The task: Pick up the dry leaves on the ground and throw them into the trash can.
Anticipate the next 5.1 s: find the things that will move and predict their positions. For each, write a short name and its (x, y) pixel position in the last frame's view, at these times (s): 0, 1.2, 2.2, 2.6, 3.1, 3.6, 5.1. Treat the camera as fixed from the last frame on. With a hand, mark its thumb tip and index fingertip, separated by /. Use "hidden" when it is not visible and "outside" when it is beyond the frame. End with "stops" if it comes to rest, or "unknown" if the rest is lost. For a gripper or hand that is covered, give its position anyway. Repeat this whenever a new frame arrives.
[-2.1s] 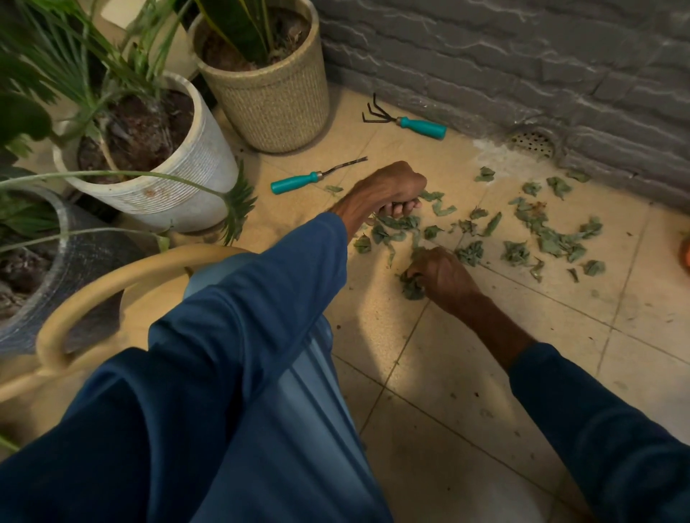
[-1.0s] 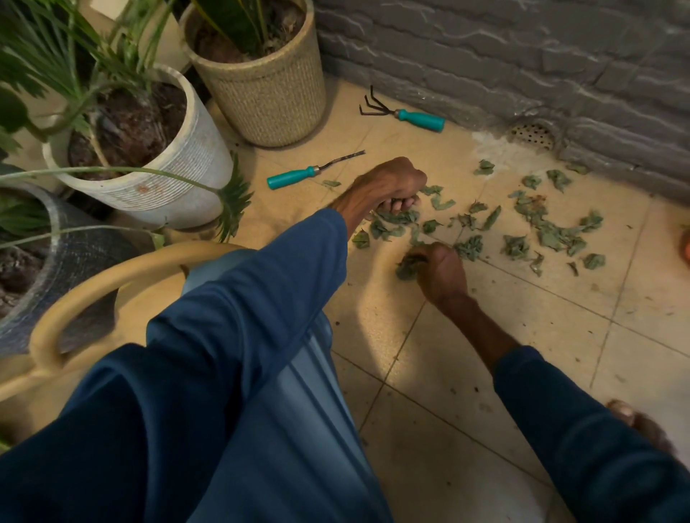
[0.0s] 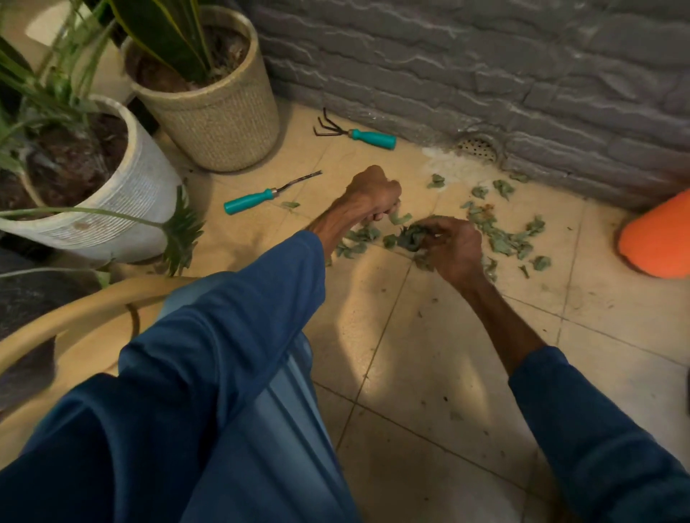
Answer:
handful of dry green leaves: (386, 210) (474, 215) (407, 205) (405, 206) (416, 225) (439, 225) (475, 240)
left hand: (392, 187)/(396, 205) (487, 180)/(497, 204) (409, 186)/(419, 196) (409, 188)/(418, 198) (427, 209)/(436, 225) (451, 207)/(458, 221) (493, 225)/(497, 238)
right hand: (427, 242)/(418, 227) (493, 209)/(481, 190) (423, 267)/(432, 246) (437, 270)/(431, 261) (458, 221)/(467, 208) (469, 224)/(453, 209) (545, 291)/(545, 288)

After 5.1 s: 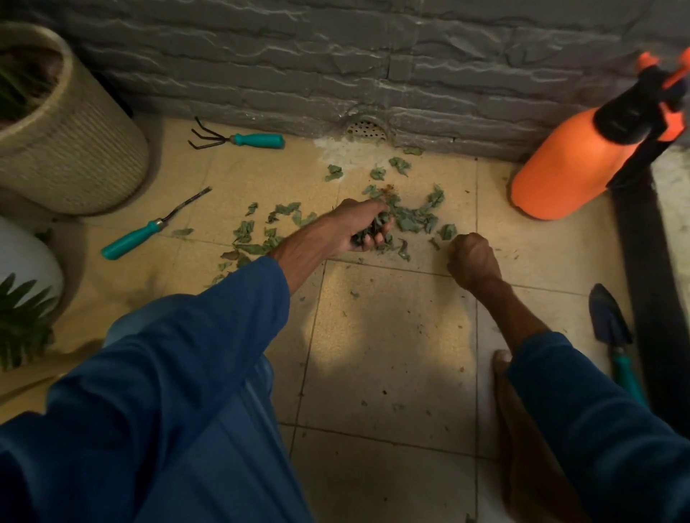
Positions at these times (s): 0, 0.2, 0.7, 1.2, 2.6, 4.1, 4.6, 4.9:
handful of dry green leaves: (371, 229) (369, 230) (369, 230) (369, 230) (332, 214) stops
small clump of dry leaves: (447, 232) (438, 238) (443, 235) (442, 234) (373, 246) (383, 269) (428, 225) (424, 236)
left hand: (384, 210)/(391, 222) (384, 212)/(390, 223) (383, 212)/(388, 224) (384, 212)/(388, 224) (344, 196)/(350, 206) stops
right hand: (456, 258)/(456, 255) (441, 244)/(437, 241) (448, 246)/(441, 237) (447, 242)/(439, 241) (387, 253)/(379, 252) (395, 275)/(381, 266) (432, 237)/(427, 232) (433, 241)/(427, 237)

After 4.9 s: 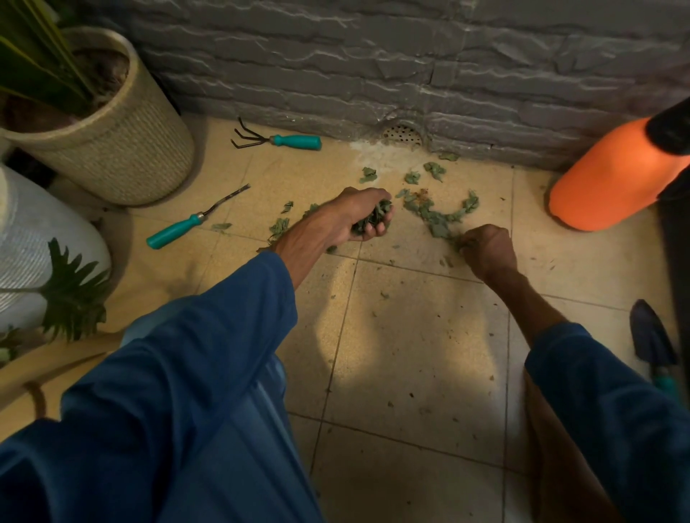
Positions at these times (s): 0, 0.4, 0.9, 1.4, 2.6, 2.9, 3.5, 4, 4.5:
small clump of dry leaves: (457, 242) (472, 253) (407, 231) hidden hidden hidden hidden hidden hidden
left hand: (387, 199)/(391, 211) (388, 201)/(393, 212) (372, 197)/(382, 210) unknown
right hand: (467, 247)/(460, 242) (480, 260)/(474, 250) (414, 238)/(413, 227) unknown

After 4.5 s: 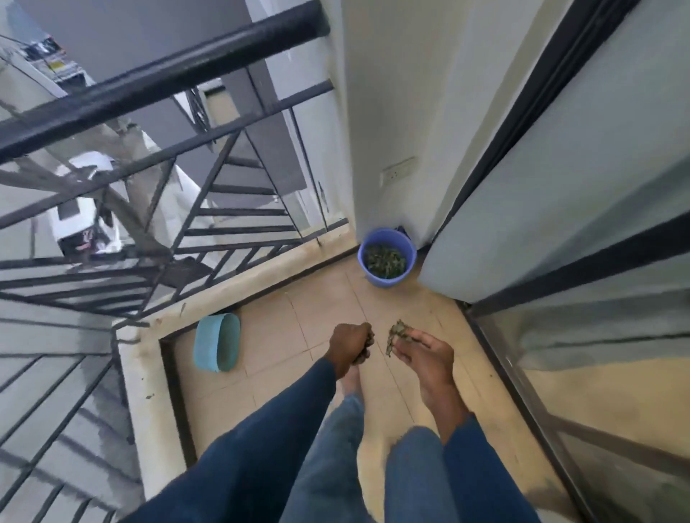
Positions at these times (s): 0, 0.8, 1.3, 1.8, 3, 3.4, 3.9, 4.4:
handful of dry green leaves: (364, 347) (391, 245) hidden hidden hidden hidden hidden hidden
small clump of dry leaves: (397, 334) (401, 252) hidden hidden hidden hidden hidden hidden
left hand: (368, 332)/(371, 340) (403, 235)/(394, 239) (390, 244)/(382, 253) (397, 290)/(393, 301) outside outside outside outside
right hand: (395, 346)/(401, 334) (396, 256)/(401, 254) (405, 270)/(404, 268) (426, 294)/(424, 291) outside outside outside unknown

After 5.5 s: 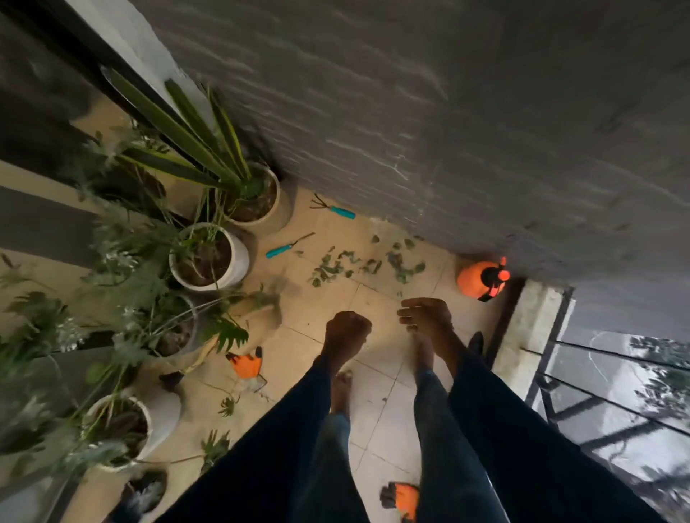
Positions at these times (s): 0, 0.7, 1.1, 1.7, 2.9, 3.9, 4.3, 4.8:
bunch of crumpled dry leaves: (399, 269) (399, 269) (398, 272) (393, 276) (377, 279) stops
left hand: (365, 325)/(367, 329) (381, 296)/(385, 298) (372, 283)/(376, 286) (383, 269)/(380, 272) (381, 271)/(385, 276) stops
right hand: (409, 311)/(403, 308) (401, 284)/(402, 281) (396, 277)/(401, 275) (399, 280)/(399, 277) (393, 276)/(394, 273) (406, 280)/(406, 280) (407, 281)/(407, 279) (422, 279)/(421, 277)

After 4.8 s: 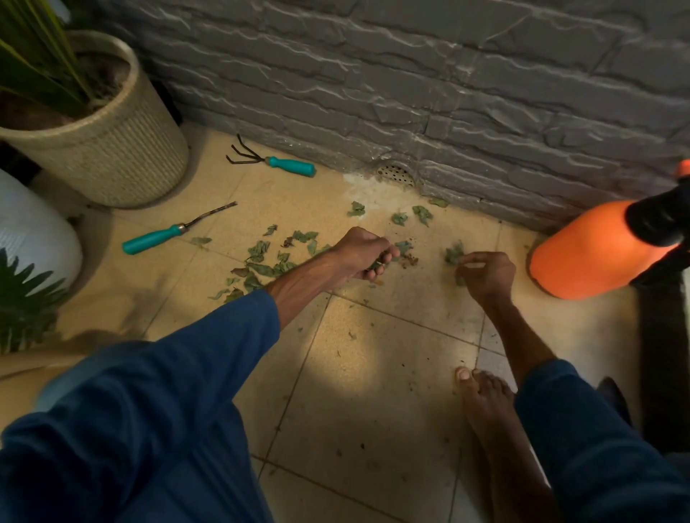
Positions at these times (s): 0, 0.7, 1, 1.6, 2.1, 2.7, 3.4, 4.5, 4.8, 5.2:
bunch of crumpled dry leaves: (381, 261) (371, 264) (374, 252) (360, 256) (346, 258) (333, 251) (318, 250) (307, 248) stops
dry green and brown leaf scraps: (406, 256) (406, 256) (406, 256) (406, 256) (397, 251) (374, 256) (375, 271) (369, 243) (348, 249) (346, 255)
left hand: (387, 241)/(395, 257) (378, 243)/(391, 257) (369, 211)/(397, 248) (351, 224)/(367, 247) (344, 230)/(359, 253) (331, 223)/(347, 245) (317, 222)/(334, 243) (305, 218)/(322, 240) stops
right hand: (465, 269)/(461, 264) (429, 245)/(434, 235) (384, 245)/(390, 228) (407, 238)/(400, 228) (390, 254)/(395, 245) (376, 254)/(379, 245) (380, 278)/(373, 264) (372, 254)/(377, 238) (350, 254)/(353, 243) (350, 256)/(346, 254)

